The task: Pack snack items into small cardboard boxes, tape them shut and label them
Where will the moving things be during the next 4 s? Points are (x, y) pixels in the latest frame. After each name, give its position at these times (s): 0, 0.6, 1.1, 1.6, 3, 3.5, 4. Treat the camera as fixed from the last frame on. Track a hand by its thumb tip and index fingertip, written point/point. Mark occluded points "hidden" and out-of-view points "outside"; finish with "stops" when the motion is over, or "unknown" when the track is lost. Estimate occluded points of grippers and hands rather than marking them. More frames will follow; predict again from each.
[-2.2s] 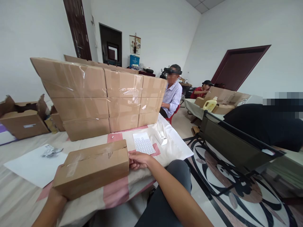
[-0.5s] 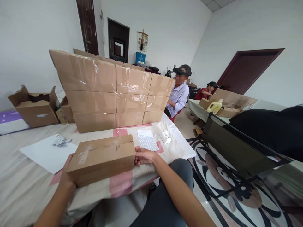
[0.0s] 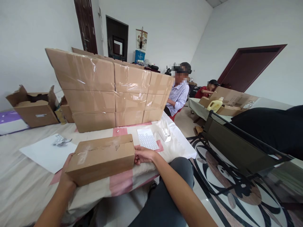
left hand: (79, 157)/(78, 155) (78, 156)/(77, 155) (79, 156)/(77, 155) (79, 156)/(78, 156) (78, 155)/(76, 156) (77, 153)/(76, 156) (72, 151)/(77, 149)

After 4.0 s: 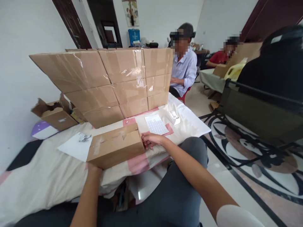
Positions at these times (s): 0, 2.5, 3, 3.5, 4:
taped brown cardboard box: (116, 146) (180, 96) (173, 95) stops
small cardboard box with flaps: (54, 115) (54, 115) (54, 115) (53, 113) (48, 118)
purple soft pack: (44, 130) (44, 130) (44, 130) (44, 127) outside
right hand: (142, 142)/(143, 141) (174, 100)/(185, 91) (147, 100)/(150, 92) (50, 122)/(49, 109) (64, 135)/(63, 128)

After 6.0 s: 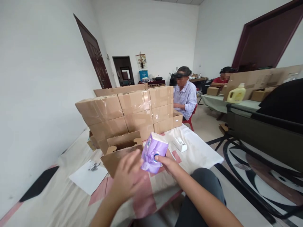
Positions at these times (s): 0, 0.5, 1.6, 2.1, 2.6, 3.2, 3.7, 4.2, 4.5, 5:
small cardboard box with flaps: (121, 154) (121, 160) (135, 174) (138, 171) (140, 175) (140, 171) stops
purple soft pack: (154, 153) (143, 150) hidden (140, 168) (140, 168) hidden hidden hidden hidden hidden
left hand: (141, 170)/(141, 155) (115, 175)/(124, 172) (127, 186)/(132, 187) (127, 188)/(133, 175) (121, 172)/(120, 158) (130, 176)/(130, 166) stops
right hand: (155, 157)/(154, 145) (143, 157)/(138, 140) unknown

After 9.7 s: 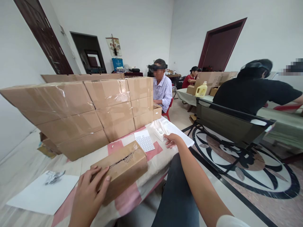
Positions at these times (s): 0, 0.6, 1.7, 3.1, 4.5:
strip of clear tape: hidden hidden hidden (136, 142) (141, 146)
left hand: (107, 177)/(107, 167) (107, 177)/(108, 167) (108, 176)/(108, 168) (113, 174)/(112, 168) (116, 178)/(115, 167)
right hand: (163, 135)/(165, 141) (163, 138)/(164, 142) (161, 139)/(162, 141) (132, 140)/(132, 134) (140, 145)/(141, 147)

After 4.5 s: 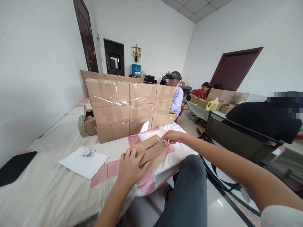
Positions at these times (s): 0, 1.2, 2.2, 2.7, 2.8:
strip of clear tape: (163, 141) (156, 138) (156, 140) (162, 141) (156, 139)
left hand: (145, 160)/(144, 153) (150, 166)/(146, 155) stops
right hand: (163, 140)/(164, 141) (155, 135)/(152, 131) (153, 139)/(157, 138) (162, 142)/(168, 141) (160, 141)/(164, 141)

